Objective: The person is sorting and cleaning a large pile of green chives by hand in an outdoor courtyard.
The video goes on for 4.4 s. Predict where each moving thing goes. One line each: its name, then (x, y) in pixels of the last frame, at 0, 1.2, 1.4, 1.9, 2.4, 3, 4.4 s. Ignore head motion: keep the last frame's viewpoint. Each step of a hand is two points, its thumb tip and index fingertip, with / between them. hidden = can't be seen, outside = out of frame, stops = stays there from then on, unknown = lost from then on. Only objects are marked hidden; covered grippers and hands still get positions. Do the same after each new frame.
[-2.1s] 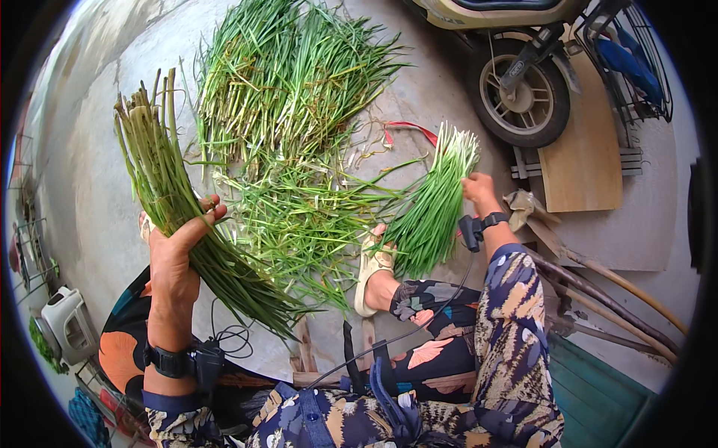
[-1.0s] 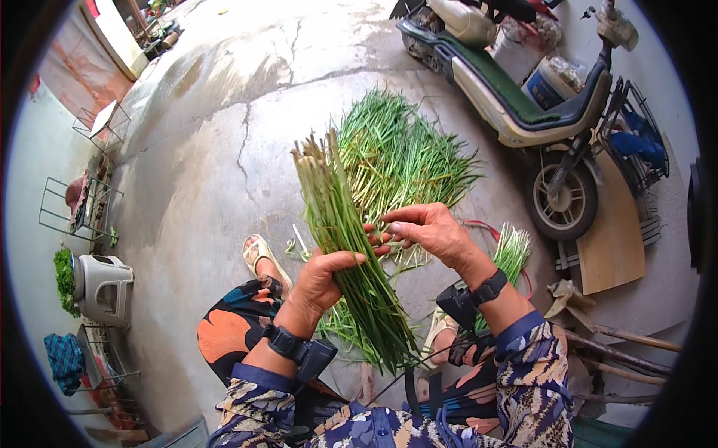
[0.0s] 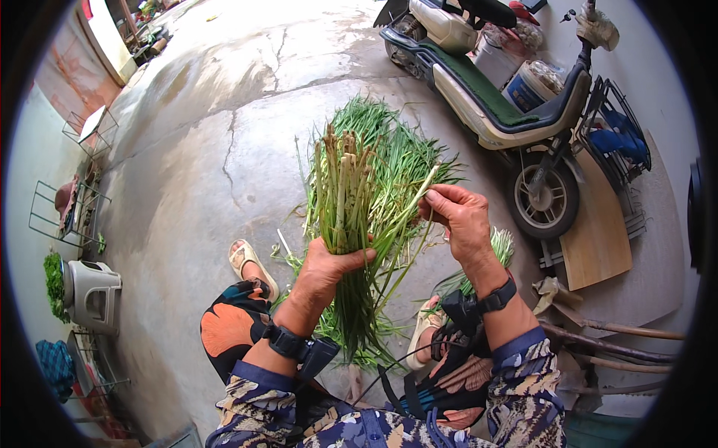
thick bundle of untrimmed chives: (348, 235) (341, 234) (338, 230) (303, 242) (364, 244) (331, 262) (350, 254)
small bunch of peeled chive stalks: (404, 222) (392, 232) (372, 243) (466, 231) (405, 222) (486, 204) (415, 235)
left hand: (372, 252)/(368, 233) (369, 255)/(363, 236) (369, 247)/(364, 231) (323, 240)/(315, 231) (386, 257)/(391, 235) (350, 278)/(350, 269) (352, 260)/(369, 232)
right hand: (431, 191)/(426, 187) (398, 217)/(393, 211) (377, 233)/(373, 227) (475, 183)/(467, 177) (412, 197)/(410, 194) (543, 163)/(542, 163) (383, 209)/(381, 201)

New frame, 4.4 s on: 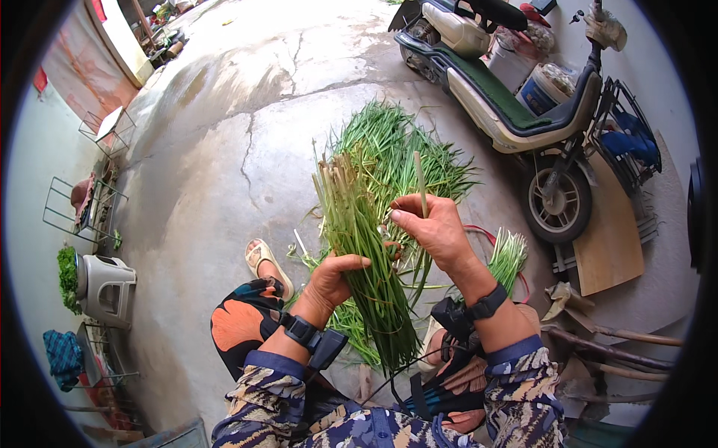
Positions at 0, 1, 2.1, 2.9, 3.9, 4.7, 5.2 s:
thick bundle of untrimmed chives: (362, 253) (330, 244) (358, 236) (360, 244) (353, 244) (363, 250) (330, 256)
small bunch of peeled chive stalks: (425, 235) (471, 233) (409, 232) (433, 240) (462, 226) (437, 242) (481, 206)
left hand: (363, 259)/(381, 233) (345, 243)/(348, 232) (386, 249)/(378, 234) (381, 258)/(378, 245) (374, 259)/(372, 245) (383, 270)/(381, 253) (348, 262)/(348, 253)
right hand: (394, 209)/(392, 202) (471, 175)/(472, 178) (397, 216)/(405, 220) (416, 200)/(414, 207) (446, 180)/(445, 190) (426, 198)/(419, 206) (519, 155)/(510, 156)

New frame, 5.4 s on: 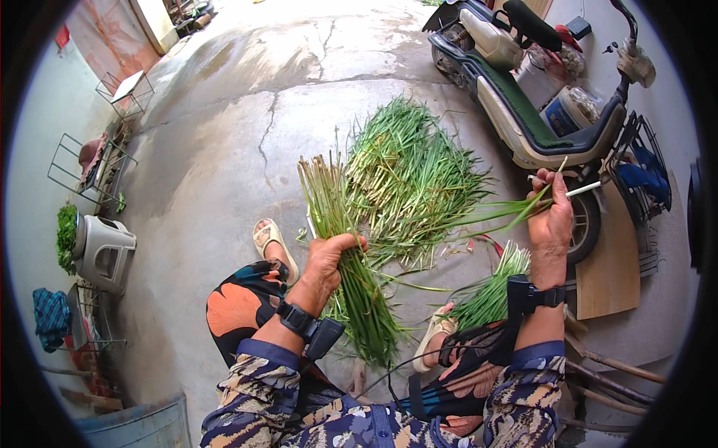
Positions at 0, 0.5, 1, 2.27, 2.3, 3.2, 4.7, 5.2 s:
thick bundle of untrimmed chives: (342, 246) (376, 246) (363, 239) (384, 257) (383, 257) (387, 238) (379, 243) (371, 250)
small bunch of peeled chive stalks: (516, 208) (444, 237) (471, 236) (436, 249) (439, 247) (443, 246) (439, 258) (487, 248)
left hand: (356, 235)/(357, 232) (379, 255)/(399, 224) (363, 248)/(382, 208) (379, 266)/(405, 235) (380, 265)/(407, 235) (413, 254)/(411, 226) (400, 251)/(400, 244) (391, 260)/(394, 254)
right hand: (562, 171)/(550, 172) (419, 205)/(418, 195) (462, 191)/(462, 185) (408, 223)/(410, 223) (412, 221)/(414, 221) (414, 230)/(415, 223) (413, 238)/(413, 239) (490, 196)/(491, 197)

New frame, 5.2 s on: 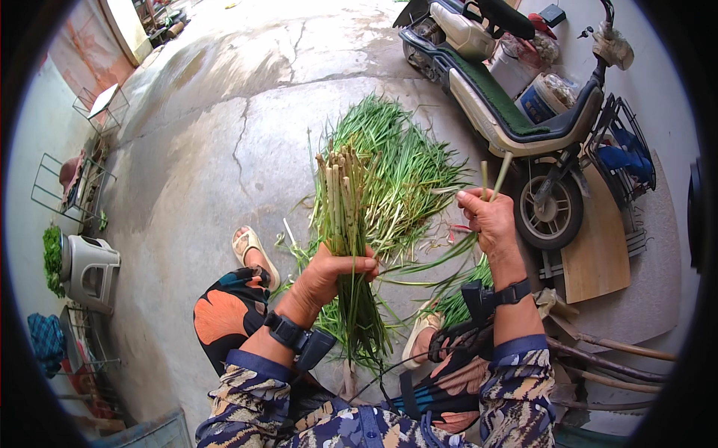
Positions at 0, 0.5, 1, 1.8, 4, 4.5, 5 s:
thick bundle of untrimmed chives: (349, 249) (363, 252) (338, 254) (328, 254) (303, 262) (344, 236) (353, 238)
small bunch of peeled chive stalks: (468, 239) (439, 241) (487, 219) (519, 255) (481, 197) hidden hidden
left hand: (369, 258)/(372, 251) (385, 267)/(384, 254) (360, 270)/(358, 260) (337, 228)/(337, 229) (314, 229)/(310, 226) (376, 246)/(373, 233) (381, 252)/(375, 241)
right hand: (467, 186)/(468, 187) (429, 191)/(427, 201) (539, 168)/(528, 173) (567, 217)/(557, 221) (513, 164)/(512, 162) (412, 222)/(407, 219) (410, 222)/(411, 218)

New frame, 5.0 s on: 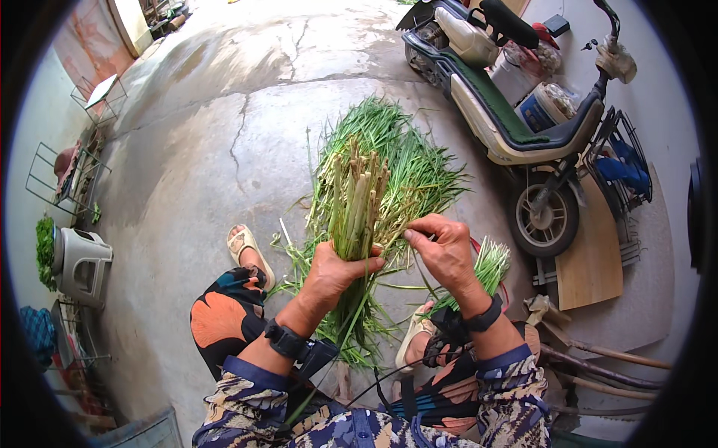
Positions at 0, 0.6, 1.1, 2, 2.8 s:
thick bundle of untrimmed chives: (353, 244) (358, 252) (362, 256) (338, 263) (355, 263)
single chive stalk: hidden hidden (398, 257) (468, 230) (449, 270)
left hand: (381, 259)/(375, 248) (380, 262)/(380, 250) (380, 269)/(383, 263) (360, 279)/(359, 269) (370, 267)/(381, 238)
right hand: (411, 229)/(412, 225) (394, 247)/(392, 240) (437, 214)/(432, 213) (554, 178)/(546, 176) (424, 216)/(421, 200)

